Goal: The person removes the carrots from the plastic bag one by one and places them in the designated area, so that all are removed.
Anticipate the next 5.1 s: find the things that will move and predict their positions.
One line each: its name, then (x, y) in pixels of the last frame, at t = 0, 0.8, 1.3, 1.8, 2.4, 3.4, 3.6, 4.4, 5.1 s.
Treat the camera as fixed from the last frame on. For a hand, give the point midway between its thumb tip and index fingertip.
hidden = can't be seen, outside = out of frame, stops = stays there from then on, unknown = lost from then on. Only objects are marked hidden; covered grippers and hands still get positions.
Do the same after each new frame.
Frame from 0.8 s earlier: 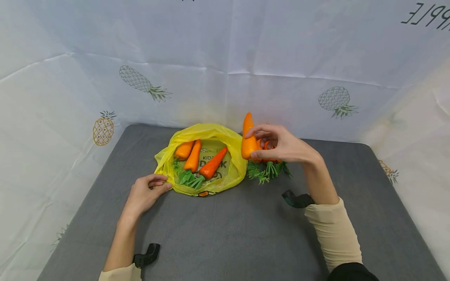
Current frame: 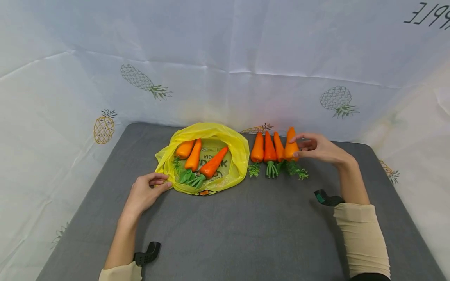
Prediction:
right hand: (294, 149) (297, 154) (295, 154) (299, 151) (298, 146) (260, 150) (251, 150) (227, 158) (208, 165)

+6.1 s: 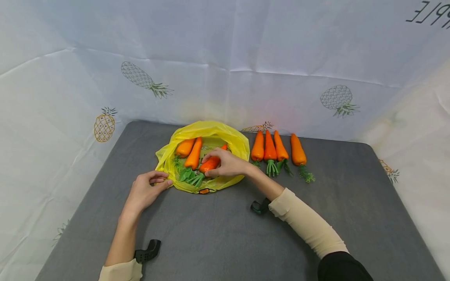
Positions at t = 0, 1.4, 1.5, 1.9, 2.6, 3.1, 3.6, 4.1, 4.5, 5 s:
red-orange carrot with green stalks: (213, 161) (214, 155) (212, 155) (211, 159) (248, 152) (288, 144) (317, 148) (321, 155) stops
right hand: (203, 171) (204, 163) (203, 163) (204, 169) (244, 159) (286, 150) (313, 152) (318, 156) (317, 154) (322, 145)

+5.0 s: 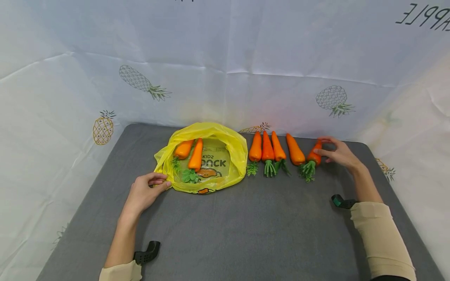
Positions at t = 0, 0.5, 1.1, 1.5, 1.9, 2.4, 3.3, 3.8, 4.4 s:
right hand: (319, 144) (315, 146) (310, 145) (313, 141) (313, 134) (296, 132) (254, 141) (228, 149) (205, 156)

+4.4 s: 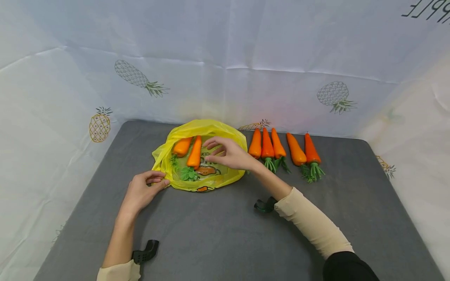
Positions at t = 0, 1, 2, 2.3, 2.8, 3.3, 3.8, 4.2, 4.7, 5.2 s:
orange carrot with broad leaves: (195, 154) (195, 154) (209, 154) (218, 155) (239, 158) (257, 173) (264, 184) (262, 186) stops
right hand: (204, 154) (187, 164) (205, 163) (216, 166) (237, 173) (255, 186) (262, 197) (259, 199) stops

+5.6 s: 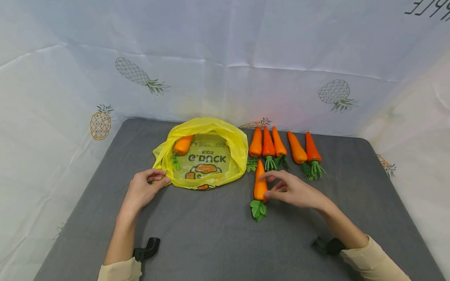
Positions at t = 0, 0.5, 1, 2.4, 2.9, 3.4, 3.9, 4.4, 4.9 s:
plump orange carrot with feathery leaves: (183, 144) (183, 144) (183, 144) (182, 145) (184, 146) (189, 149) (192, 154) (225, 150) (267, 153)
right hand: (263, 189) (255, 171) (225, 159) (175, 147) (176, 151) (180, 155) (187, 165) (224, 166) (268, 168)

